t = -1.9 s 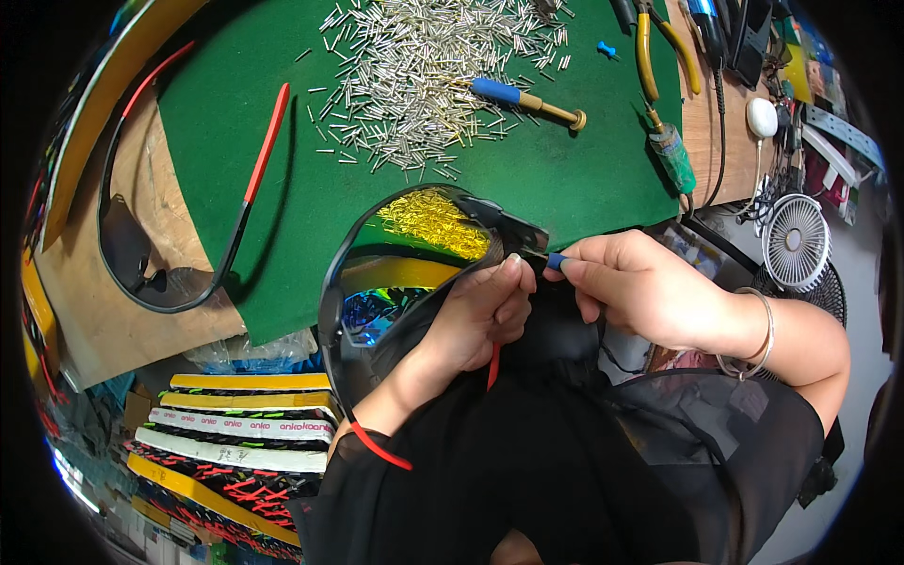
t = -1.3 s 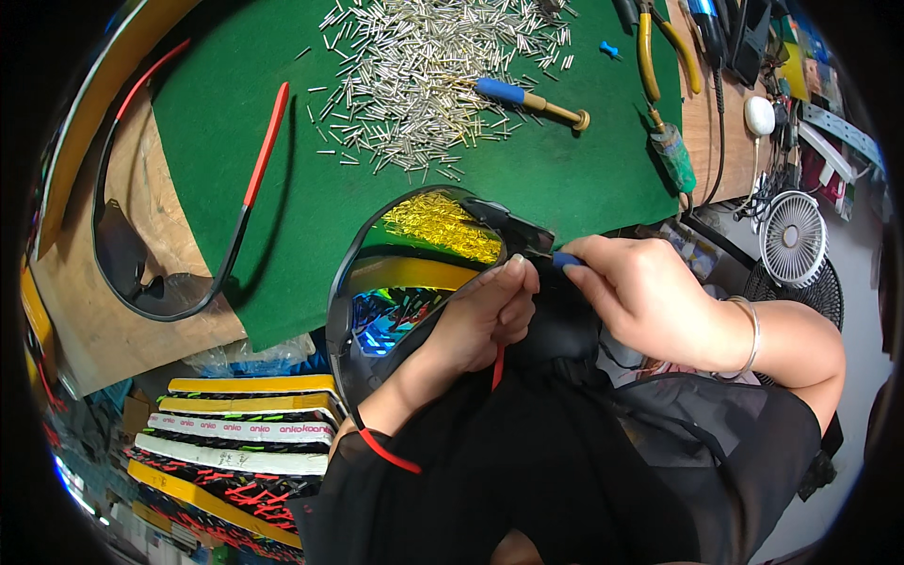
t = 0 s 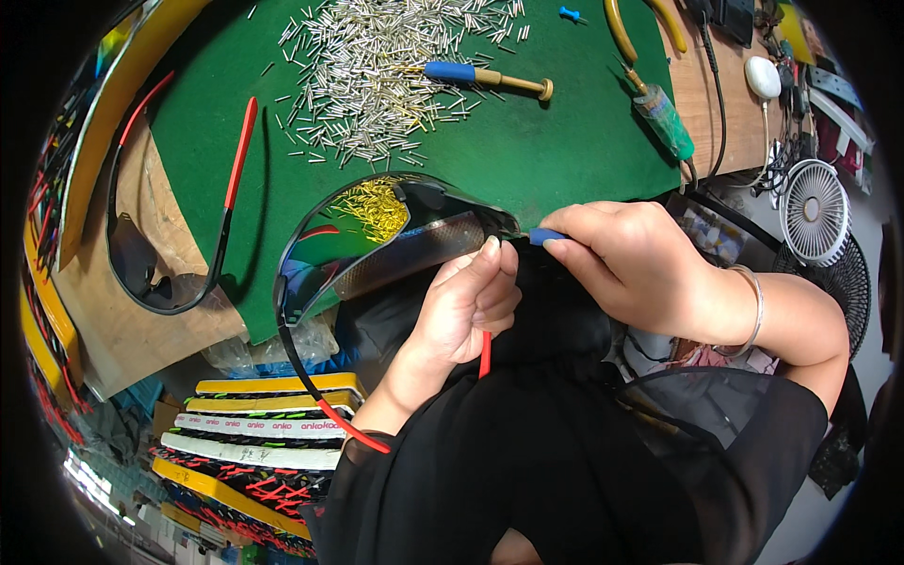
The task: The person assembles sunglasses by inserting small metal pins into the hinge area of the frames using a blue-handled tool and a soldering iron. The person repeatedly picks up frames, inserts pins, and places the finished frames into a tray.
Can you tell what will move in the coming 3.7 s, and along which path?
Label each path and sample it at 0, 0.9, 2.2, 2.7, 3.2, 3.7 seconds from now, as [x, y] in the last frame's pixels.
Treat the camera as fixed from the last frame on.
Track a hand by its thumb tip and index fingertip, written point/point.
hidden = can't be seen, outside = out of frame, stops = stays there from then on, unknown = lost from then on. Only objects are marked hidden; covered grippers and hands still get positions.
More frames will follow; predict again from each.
blue-handled brass screwdriver: [551, 239] [544, 248] [531, 242] stops
right hand: [559, 245]/[573, 248] [562, 270]/[566, 263] [560, 263]/[573, 263] [552, 272]/[566, 267] [563, 260]/[577, 259] [564, 269]/[576, 267]

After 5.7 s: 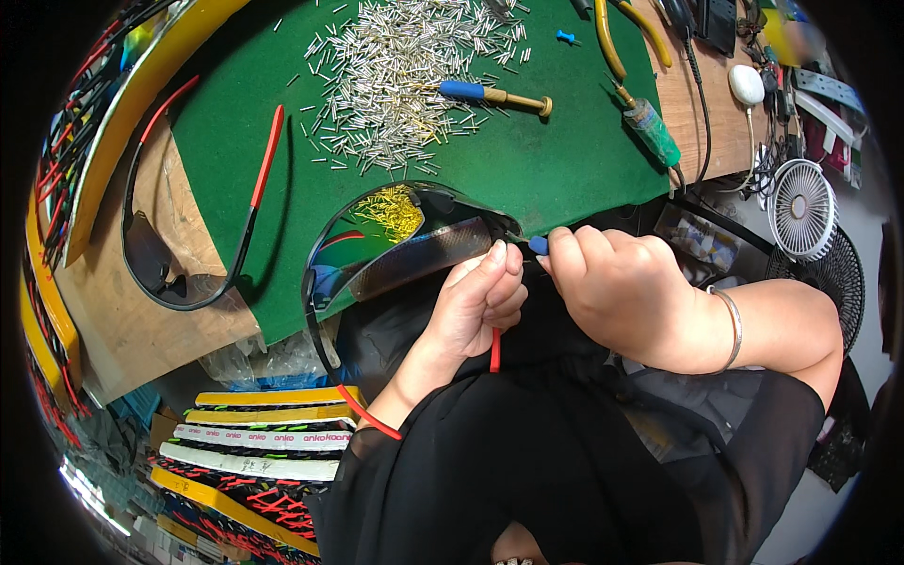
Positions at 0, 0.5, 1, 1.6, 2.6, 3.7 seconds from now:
right hand: [569, 270]/[581, 272] [557, 264]/[577, 266] [569, 269]/[584, 263] [566, 258]/[579, 252] stops

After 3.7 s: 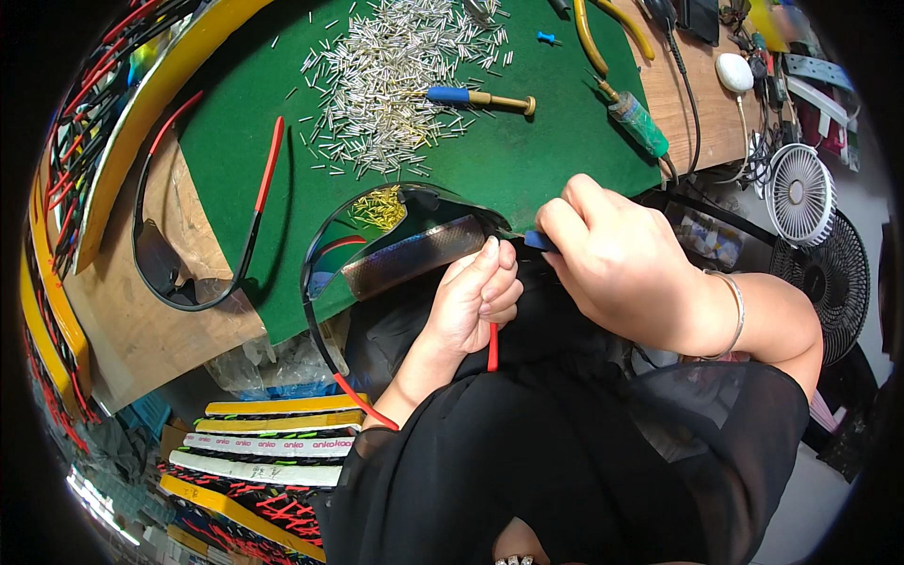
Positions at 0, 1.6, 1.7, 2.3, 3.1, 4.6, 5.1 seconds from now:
black mirrored sunglasses with red tips: hidden [500, 308] [500, 316] [346, 231] [411, 291] [237, 300] [251, 264]
blue-handled brass screwdriver: [540, 240] [497, 21] [494, 22] [511, 44] stops
yellow-handled cutting pliers: [607, 21] [607, 21] [607, 21] [656, 20] [552, 299] [569, 316] [650, 220]
right hand: [564, 253]/[572, 240] [508, 35]/[501, 10] [509, 34]/[504, 7] [647, 47]/[654, 45] [546, 331]/[519, 288] [569, 342]/[552, 307] [652, 246]/[647, 194]

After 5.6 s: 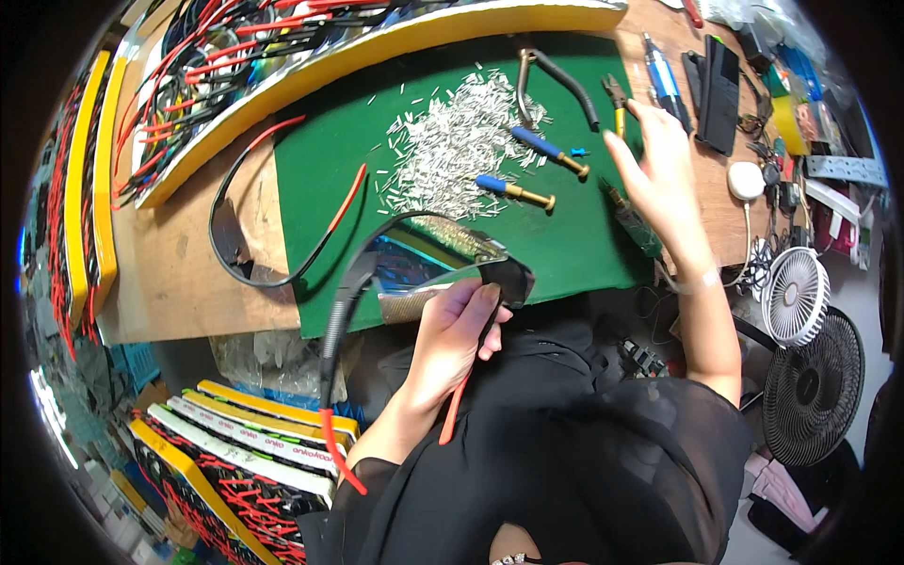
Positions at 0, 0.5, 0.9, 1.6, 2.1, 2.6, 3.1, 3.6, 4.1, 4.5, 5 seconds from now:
black mirrored sunglasses with red tips: [424, 257] [495, 261] [528, 232] [506, 277] [446, 299] [436, 286] [444, 293] [447, 292] [449, 303] [449, 299] [440, 294]
green-wrapped brass-tipped tool: [631, 223] [631, 223] [631, 223] [631, 223] [631, 215] [557, 262] [551, 236] [539, 238] [540, 233] [536, 234] [575, 252]
left hand: [490, 286]/[503, 300] [503, 320]/[520, 313] [501, 326]/[513, 304] [505, 313]/[521, 322] [502, 315]/[515, 328] [500, 310]/[516, 324] [498, 313]/[515, 328] [497, 311]/[516, 325] [502, 314]/[518, 323] [502, 310]/[517, 322] [496, 307]/[513, 321]
right hand: [612, 138]/[636, 102] [531, 266]/[522, 246] [538, 268]/[527, 260] [531, 281]/[522, 255] [627, 220]/[647, 178] [549, 277]/[545, 231] [530, 253]/[515, 216] [528, 256]/[498, 218] [528, 253]/[508, 220] [528, 253]/[496, 218] [555, 270]/[530, 234]

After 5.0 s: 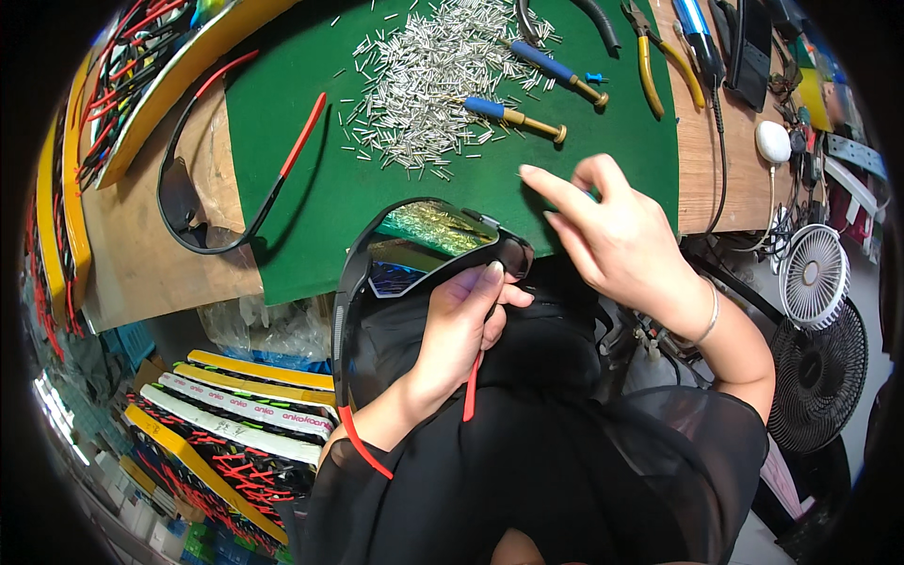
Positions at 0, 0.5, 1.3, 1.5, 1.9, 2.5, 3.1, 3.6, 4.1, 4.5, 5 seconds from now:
black mirrored sunglasses with red tips: [424, 246] [410, 261] [410, 259] [409, 255] [414, 251] [413, 251] [418, 257] [411, 254] [418, 247] [433, 252] [441, 236]
green-wrapped brass-tipped tool: [590, 198] [542, 177] [524, 178] [523, 177] [538, 160] [598, 178] [575, 170] [583, 168] [575, 298] [568, 293] [553, 282]
right hand: [566, 219]/[535, 174] [531, 205]/[503, 163] [518, 203]/[471, 165] [519, 202]/[472, 168] [518, 188]/[503, 133] [568, 197]/[554, 158] [556, 188]/[523, 143] [558, 188]/[530, 145] [574, 314]/[529, 281] [565, 302]/[538, 272] [573, 290]/[573, 284]

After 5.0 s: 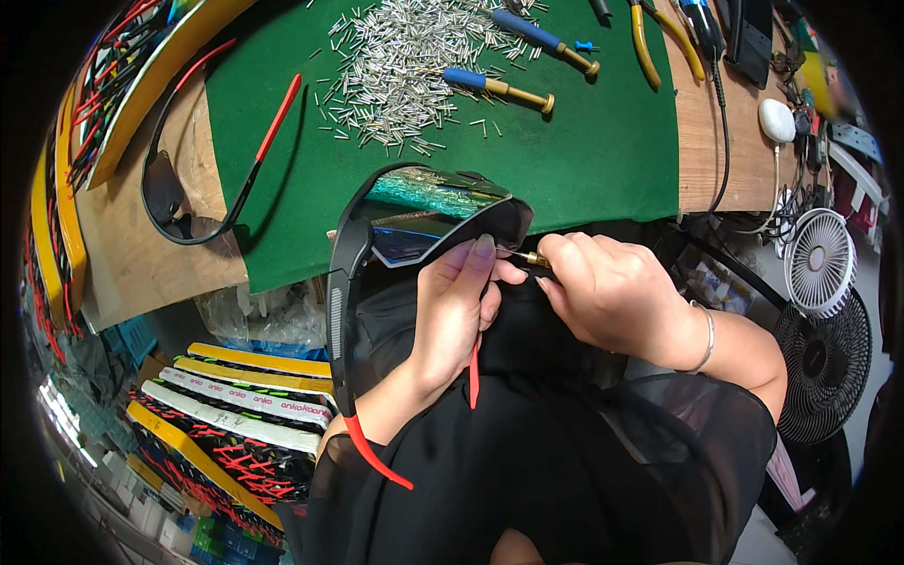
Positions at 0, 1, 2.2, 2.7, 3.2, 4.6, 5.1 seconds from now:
black mirrored sunglasses with red tips: [424, 216] [450, 221] [449, 250] [450, 222] [415, 211] [392, 190] [394, 188]
blue-handled brass screwdriver: [493, 85] [493, 85] [493, 85] [493, 85] [493, 85] [493, 85] [567, 153]
green-wrapped brass-tipped tool: [544, 261] [548, 256] [558, 255] [547, 251] [625, 100] [660, 123] [660, 123]
left hand: [482, 237]/[509, 253] [490, 246]/[506, 258] [493, 245]/[506, 247] [493, 244]/[506, 242] [474, 241]/[486, 224] [488, 248]/[506, 243] [487, 248]/[513, 253]
right hand: [565, 269]/[565, 263] [551, 269]/[560, 247] [552, 273]/[554, 233] [548, 273]/[552, 230] [628, 126]/[639, 80] [525, 132]/[518, 86] [580, 164]/[589, 151]

